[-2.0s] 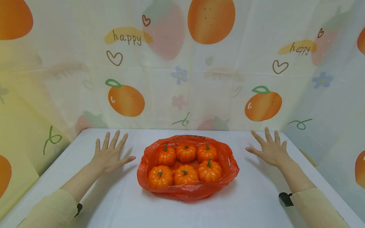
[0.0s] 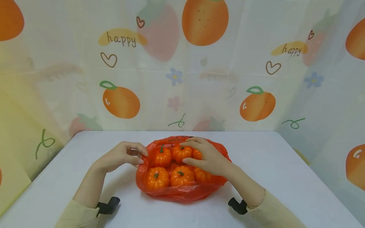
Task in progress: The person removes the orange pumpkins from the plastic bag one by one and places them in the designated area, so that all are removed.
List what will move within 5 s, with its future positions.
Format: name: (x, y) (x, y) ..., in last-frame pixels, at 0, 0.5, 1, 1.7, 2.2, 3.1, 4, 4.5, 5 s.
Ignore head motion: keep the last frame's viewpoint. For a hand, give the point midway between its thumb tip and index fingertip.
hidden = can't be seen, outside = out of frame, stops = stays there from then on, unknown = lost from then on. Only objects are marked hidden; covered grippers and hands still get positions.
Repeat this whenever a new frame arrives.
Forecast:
small orange pumpkin: (157, 179) (157, 179) (157, 179) (157, 179) (157, 178) (157, 178) (162, 165) (172, 156) (188, 143)
right hand: (176, 153) (163, 158) (156, 164) (148, 172) (147, 178) (147, 177) (153, 164) (165, 155) (181, 143)

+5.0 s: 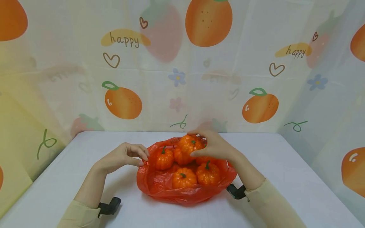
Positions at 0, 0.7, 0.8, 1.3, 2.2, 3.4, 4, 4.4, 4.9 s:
small orange pumpkin: (190, 145) (210, 137) (213, 136) (224, 133) (238, 137) (237, 145) stops
right hand: (184, 145) (202, 136) (205, 135) (217, 130) (230, 133) (229, 140) stops

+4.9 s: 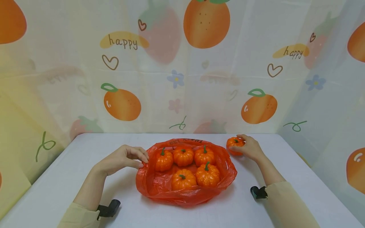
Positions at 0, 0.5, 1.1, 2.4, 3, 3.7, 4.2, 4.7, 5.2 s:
right hand: (229, 141) (230, 133) (226, 127) (198, 141) (183, 156) (176, 168) (174, 174) (175, 178) (176, 180)

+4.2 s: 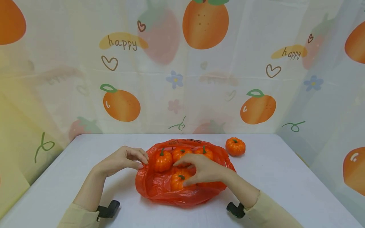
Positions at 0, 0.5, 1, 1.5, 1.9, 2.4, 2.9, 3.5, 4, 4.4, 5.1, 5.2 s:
small orange pumpkin: (182, 181) (182, 180) (183, 180) (182, 180) (183, 174) (185, 164) (194, 153) (207, 142) (220, 135) (232, 132) (248, 133) (250, 134)
right hand: (173, 175) (174, 178) (176, 181) (175, 179) (176, 174) (179, 163) (187, 152) (200, 142) (213, 134) (225, 131) (241, 129) (243, 130)

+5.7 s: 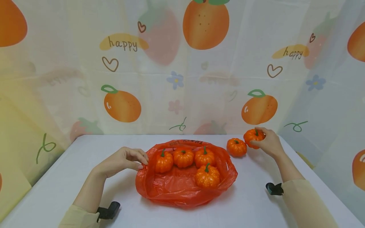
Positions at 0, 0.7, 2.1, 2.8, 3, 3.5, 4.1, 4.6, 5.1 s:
right hand: (247, 134) (250, 138) (250, 141) (255, 133) (257, 128) (250, 123) (241, 120) (230, 119) (219, 124)

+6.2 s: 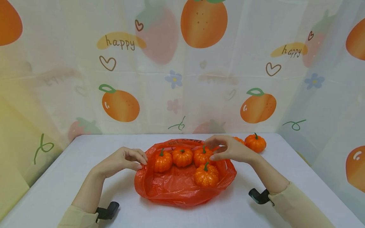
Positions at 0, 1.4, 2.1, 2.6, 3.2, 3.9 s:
small orange pumpkin: (206, 175) (205, 175) (204, 177) (204, 177) (204, 174) (206, 166)
right hand: (202, 151) (202, 169) (202, 174) (202, 174) (202, 171) (204, 162)

